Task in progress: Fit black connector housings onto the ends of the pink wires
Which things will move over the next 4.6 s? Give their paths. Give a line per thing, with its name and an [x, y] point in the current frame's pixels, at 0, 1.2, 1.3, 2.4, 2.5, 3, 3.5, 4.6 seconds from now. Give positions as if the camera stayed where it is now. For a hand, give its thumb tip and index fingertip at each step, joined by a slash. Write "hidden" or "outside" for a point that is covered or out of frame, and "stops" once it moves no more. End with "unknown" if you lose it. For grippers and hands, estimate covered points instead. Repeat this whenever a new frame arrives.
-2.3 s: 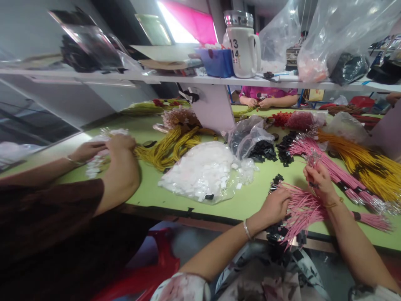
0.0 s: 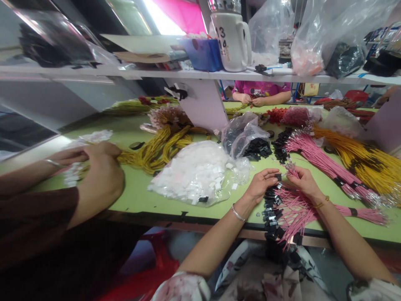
black connector housing: hidden hidden hidden hidden hidden hidden [268, 149] [280, 175]
left hand: [280, 180]/[279, 172] [278, 171]/[279, 172] [278, 165]/[279, 167] [281, 174]/[283, 170] [281, 174]/[283, 170] [283, 177]/[283, 177] [269, 152]/[271, 150] [281, 177]/[281, 173]
right hand: [286, 176]/[292, 180] [292, 169]/[296, 172] [291, 170]/[296, 173] [288, 174]/[292, 177] [288, 174]/[291, 177] [286, 179]/[287, 182] [289, 171]/[293, 174] [283, 178]/[290, 180]

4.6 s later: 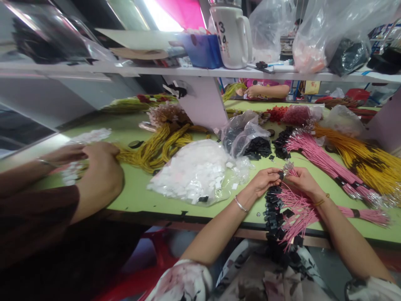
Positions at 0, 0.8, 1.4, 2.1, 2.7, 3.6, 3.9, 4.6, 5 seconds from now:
black connector housing: hidden hidden [271, 159] [279, 169] [280, 174] [281, 177] [280, 177] hidden hidden
left hand: [281, 177]/[282, 173] [282, 178]/[281, 176] [272, 163]/[274, 159] [280, 172]/[280, 170] [282, 178]/[282, 172] [284, 174]/[281, 180] [284, 175]/[280, 182] [284, 178]/[278, 188] [281, 221]/[287, 210]
right hand: [284, 177]/[291, 180] [286, 179]/[290, 181] [293, 172]/[295, 173] [288, 175]/[294, 178] [290, 176]/[295, 178] [289, 177]/[293, 179] [288, 179]/[292, 180] [290, 173]/[296, 176] [284, 193]/[286, 194]

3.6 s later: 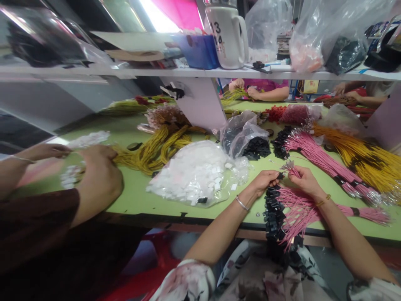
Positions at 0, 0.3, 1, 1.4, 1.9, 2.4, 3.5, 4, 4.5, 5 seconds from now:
black connector housing: hidden hidden hidden hidden hidden hidden hidden hidden [264, 155] [268, 165]
left hand: [283, 173]/[280, 180] [283, 175]/[279, 181] [282, 178]/[277, 188] [281, 221]/[286, 210] [280, 220]/[286, 209] [280, 217]/[288, 207] [290, 212]/[291, 208] [267, 157]/[268, 155] [266, 162]/[265, 153] [272, 166]/[273, 162]
right hand: [288, 176]/[292, 178] [287, 178]/[291, 180] [289, 172]/[294, 176] [283, 193]/[285, 193] [281, 190]/[284, 192] [282, 180]/[289, 182] [299, 162]/[306, 167] [289, 169]/[295, 173] stops

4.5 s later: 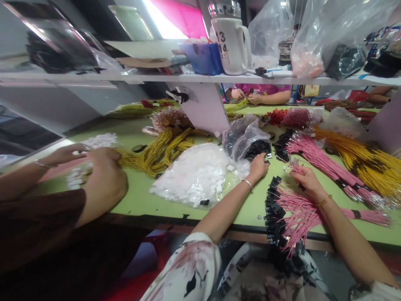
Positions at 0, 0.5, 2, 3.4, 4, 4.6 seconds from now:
black connector housing: [266, 158] [270, 167] [282, 179] hidden hidden hidden
black connector housing: hidden hidden hidden [282, 170] [282, 175] [285, 179]
left hand: [268, 164]/[267, 155] [274, 169]/[275, 165] [284, 178]/[288, 176] [286, 169]/[288, 169] [285, 177]/[288, 173] [288, 177]/[283, 175]
right hand: [290, 172]/[296, 177] [288, 173]/[294, 178] [287, 180]/[288, 182] [291, 174]/[296, 179] [291, 178]/[296, 181] [289, 179]/[294, 181]

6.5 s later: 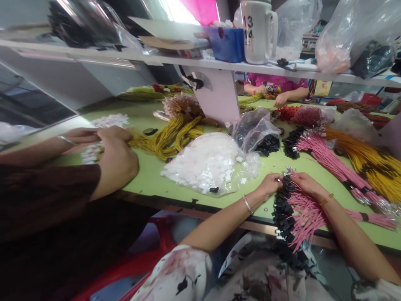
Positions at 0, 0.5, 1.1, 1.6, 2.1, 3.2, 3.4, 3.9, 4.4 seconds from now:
bundle of pink wires: [308, 206] [302, 195] [297, 195] [296, 196] [294, 198] [301, 194] stops
black connector housing: [284, 179] [295, 154] [293, 151] [294, 153] hidden hidden hidden hidden hidden
left hand: [285, 186]/[287, 183] [293, 158]/[293, 150] [293, 162]/[292, 156] [274, 164]/[278, 158] [269, 177]/[275, 161] [265, 152]/[266, 142] [271, 146]/[267, 135] [267, 156]/[268, 148] [273, 163]/[274, 163]
right hand: [289, 174]/[293, 183] [300, 174]/[295, 178] [288, 172]/[287, 164] [288, 170]/[290, 172] [284, 174]/[287, 177] [299, 159]/[302, 162] [296, 161]/[299, 164] [295, 163]/[299, 166] [292, 164]/[297, 168]

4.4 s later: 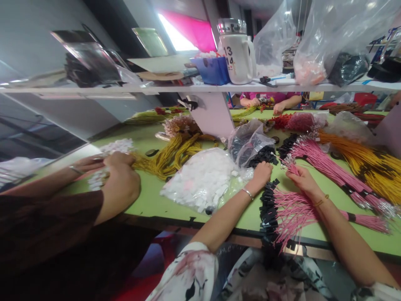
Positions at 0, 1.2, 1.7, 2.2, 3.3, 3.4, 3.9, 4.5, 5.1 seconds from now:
left hand: [270, 171]/[271, 172] [273, 170]/[273, 166] [276, 177]/[276, 169] [276, 178]/[274, 174] [265, 174]/[267, 172] [264, 174]/[267, 173] [275, 174]/[276, 172] [278, 183]/[276, 174] [278, 184]/[277, 177]
right hand: [285, 173]/[291, 176] [283, 174]/[290, 178] [284, 176]/[287, 178] [285, 179]/[287, 181] [283, 176]/[288, 176] [284, 176]/[289, 177] [283, 178]/[288, 180] [283, 181]/[287, 180] [282, 184]/[286, 185]

